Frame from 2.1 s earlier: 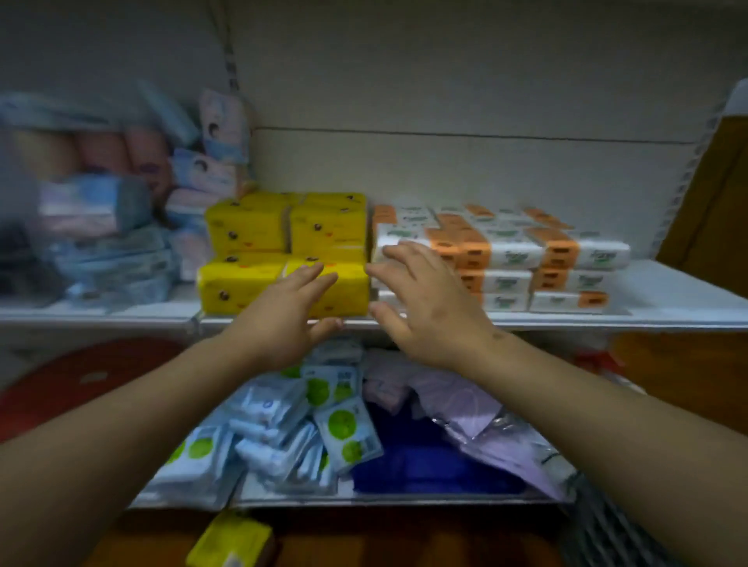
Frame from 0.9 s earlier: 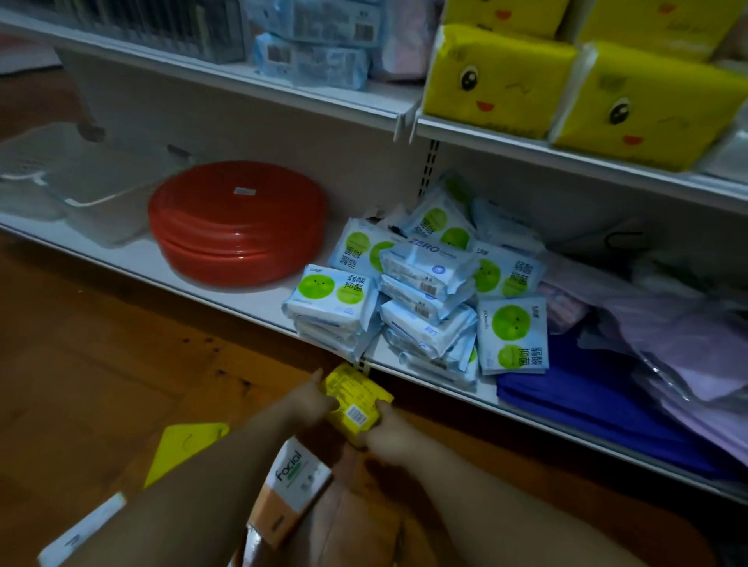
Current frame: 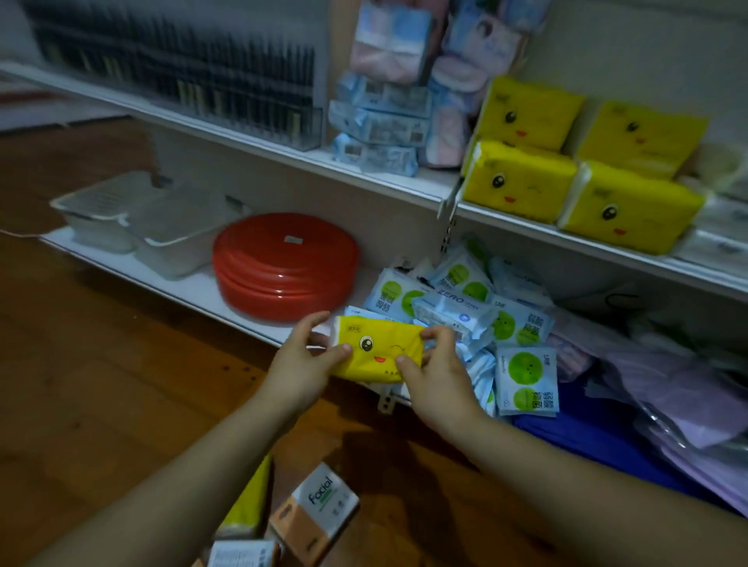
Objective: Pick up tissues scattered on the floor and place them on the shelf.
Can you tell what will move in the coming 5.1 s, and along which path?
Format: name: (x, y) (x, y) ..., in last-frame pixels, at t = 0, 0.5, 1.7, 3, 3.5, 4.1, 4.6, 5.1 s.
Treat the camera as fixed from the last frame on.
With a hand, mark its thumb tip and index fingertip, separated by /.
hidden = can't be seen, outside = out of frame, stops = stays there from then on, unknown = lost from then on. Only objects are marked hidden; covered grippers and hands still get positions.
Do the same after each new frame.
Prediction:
yellow winking-face tissue pack: (378, 348) (375, 183) (595, 110) (527, 124) stops
yellow winking-face tissue pack: (249, 497) (249, 497) hidden (226, 503) (244, 453) (264, 394) (297, 224) (368, 87)
left hand: (349, 343)/(340, 320) (319, 218)/(308, 198) (538, 111)/(539, 63) (244, 469)/(227, 419) unknown
right hand: (399, 348)/(416, 329) (379, 242)/(424, 185) (607, 155)/(656, 101) (296, 477)/(313, 437) unknown

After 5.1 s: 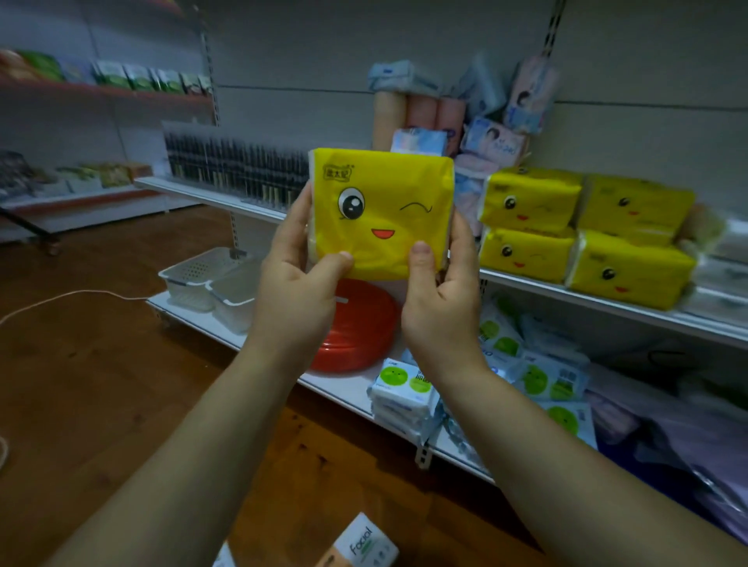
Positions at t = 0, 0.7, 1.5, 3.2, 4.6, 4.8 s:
yellow winking-face tissue pack: (382, 214) (607, 177) (656, 219) hidden (667, 204) (667, 204)
white and orange Facial tissue pack: (359, 547) hidden hidden (371, 507) outside outside
left hand: (348, 254)/(319, 180) (573, 214)/(559, 172) (626, 243)/(611, 222) (351, 522)/(356, 484) (672, 238)/(698, 182) outside
right hand: (420, 235)/(441, 197) (613, 217)/(679, 164) (692, 251)/(693, 238) (380, 520)/(395, 488) (747, 280)/outside outside

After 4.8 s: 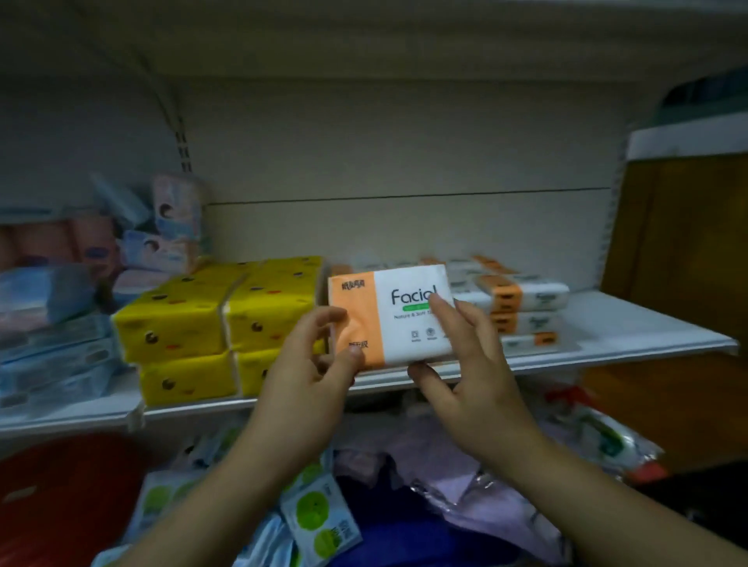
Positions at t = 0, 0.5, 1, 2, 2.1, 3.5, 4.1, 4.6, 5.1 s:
white and orange Facial tissue pack: (392, 316) (579, 298) (458, 247) (346, 265) hidden hidden hidden hidden hidden
left hand: (363, 343)/(360, 314) (561, 315)/(553, 275) (433, 262)/(437, 251) (327, 250)/(322, 218) (296, 259)/(290, 219) unknown
right hand: (407, 367)/(416, 295) (589, 333)/(592, 292) (483, 260)/(471, 228) (352, 252)/(344, 226) (321, 255)/(316, 231) outside unknown

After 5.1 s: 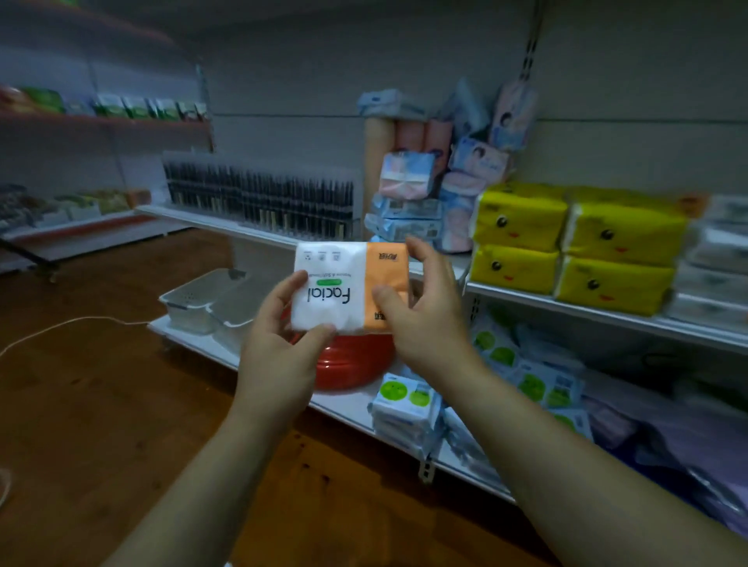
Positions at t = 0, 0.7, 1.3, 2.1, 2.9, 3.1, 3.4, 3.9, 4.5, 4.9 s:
white and orange Facial tissue pack: (351, 288) outside outside hidden hidden hidden hidden hidden hidden hidden
white and orange Facial tissue pack: outside outside outside outside outside (334, 488) (311, 487) (311, 487) (304, 494) (326, 374)
left hand: (332, 322)/(311, 268) outside (726, 191)/(711, 161) (330, 460)/(318, 419) outside (318, 477)/(310, 473) (302, 447)/(296, 438) (286, 504)/(270, 484) (305, 518)/(299, 514) (317, 390)/(297, 366)
right hand: (374, 280)/(401, 230) outside outside (355, 455)/(359, 424) outside (355, 471)/(373, 469) (364, 433)/(370, 422) (347, 498)/(360, 483) (319, 522)/(320, 516) (353, 377)/(358, 354)

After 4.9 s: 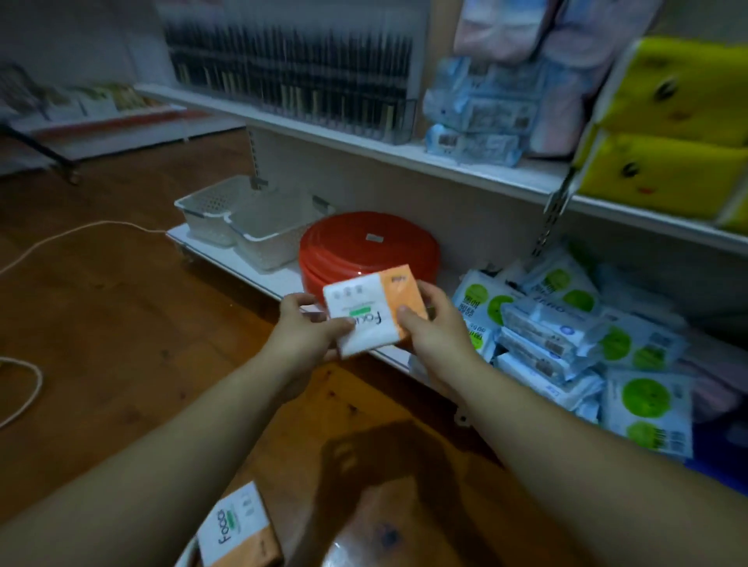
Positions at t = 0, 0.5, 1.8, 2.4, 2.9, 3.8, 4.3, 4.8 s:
white and orange Facial tissue pack: (375, 310) (555, 95) outside stops
white and orange Facial tissue pack: (240, 530) (240, 530) (240, 530) (240, 530) (237, 544) (390, 207) outside outside
left hand: (352, 323)/(328, 292) (434, 163)/(434, 66) outside (247, 438)/(234, 393) (224, 523)/(216, 479) (336, 231)/(319, 180) outside outside
right hand: (396, 311)/(403, 284) (537, 180)/(588, 72) outside (295, 459)/(309, 408) outside/(281, 545) (430, 212)/(468, 159) outside outside

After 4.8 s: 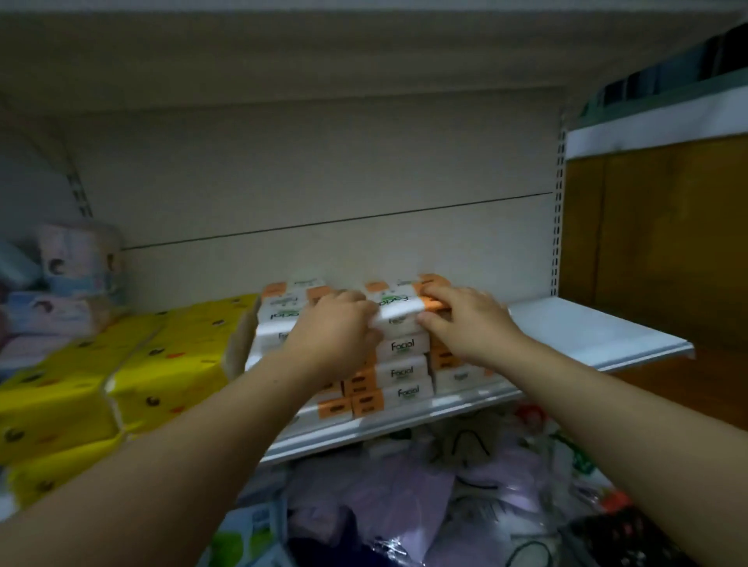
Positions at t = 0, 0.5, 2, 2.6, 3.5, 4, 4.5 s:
white and orange Facial tissue pack: (403, 303) hidden hidden (379, 287) stops
white and orange Facial tissue pack: hidden hidden outside (138, 435) (395, 308) (396, 312) (393, 320)
left hand: (383, 322)/(380, 303) (278, 343)/(257, 276) unknown
right hand: (417, 311)/(418, 281) (305, 317)/(303, 272) unknown

